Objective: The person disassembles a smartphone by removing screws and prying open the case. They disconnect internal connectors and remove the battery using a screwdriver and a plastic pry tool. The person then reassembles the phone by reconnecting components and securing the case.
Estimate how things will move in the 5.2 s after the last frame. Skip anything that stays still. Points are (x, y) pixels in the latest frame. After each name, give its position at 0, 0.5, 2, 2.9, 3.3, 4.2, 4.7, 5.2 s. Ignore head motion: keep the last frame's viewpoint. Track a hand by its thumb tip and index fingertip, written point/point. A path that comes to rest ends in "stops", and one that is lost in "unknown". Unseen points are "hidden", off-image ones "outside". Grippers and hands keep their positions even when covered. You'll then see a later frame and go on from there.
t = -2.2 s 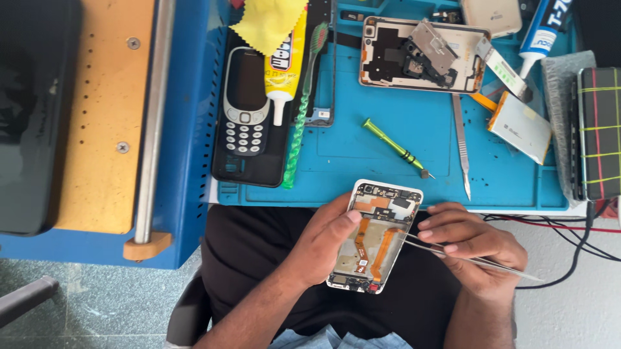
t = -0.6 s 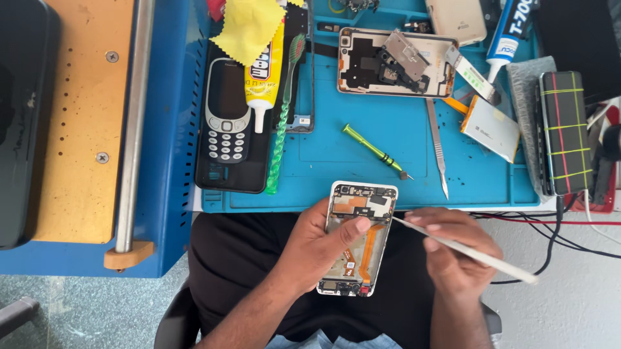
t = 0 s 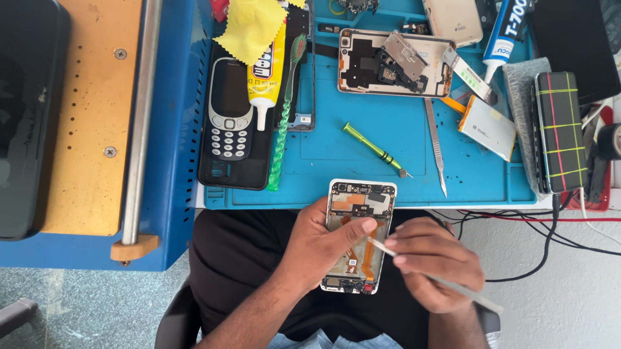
opened white smartphone: (357, 238) (357, 237) (358, 241) (359, 251) (359, 253) (360, 242) stops
metal tweezers: (435, 276) (438, 273) (422, 269) (454, 262) (463, 255) (462, 256) (441, 268) (425, 272)
left hand: (368, 223)/(370, 211) (371, 226)/(370, 213) (371, 224)/(368, 206) (368, 226)/(364, 179) (367, 224)/(367, 189) (374, 227)/(364, 175) stops
right hand: (405, 263)/(406, 260) (405, 254)/(406, 248) (396, 245)/(399, 241) (425, 245)/(433, 230) (439, 242)/(442, 230) (434, 249)/(432, 239) (409, 243)/(407, 234) (397, 242)/(396, 235)

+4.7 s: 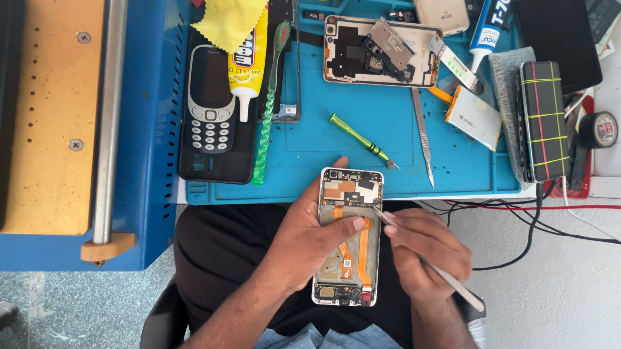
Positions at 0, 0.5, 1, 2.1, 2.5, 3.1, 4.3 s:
opened white smartphone: (347, 238) (348, 236) (349, 235) (349, 227) (353, 230) (354, 224) (358, 224)
metal tweezers: (428, 259) (412, 263) (408, 258) (423, 267) (395, 256) (389, 254) (425, 204)
phone motherboard: (351, 190) (349, 187) (349, 186) (350, 183) (355, 185) (362, 182) (368, 184)
left hand: (362, 220)/(348, 165) (358, 217)/(348, 168) (358, 213)/(350, 165) (335, 211)/(350, 180) (340, 210)/(348, 167) (332, 206)/(349, 176) (335, 208)/(348, 161)
right hand: (396, 234)/(395, 226) (385, 234)/(383, 227) (382, 231)/(382, 228) (387, 232)/(390, 233) (365, 231)/(366, 221) (362, 226)/(362, 220) (380, 210)/(407, 162)

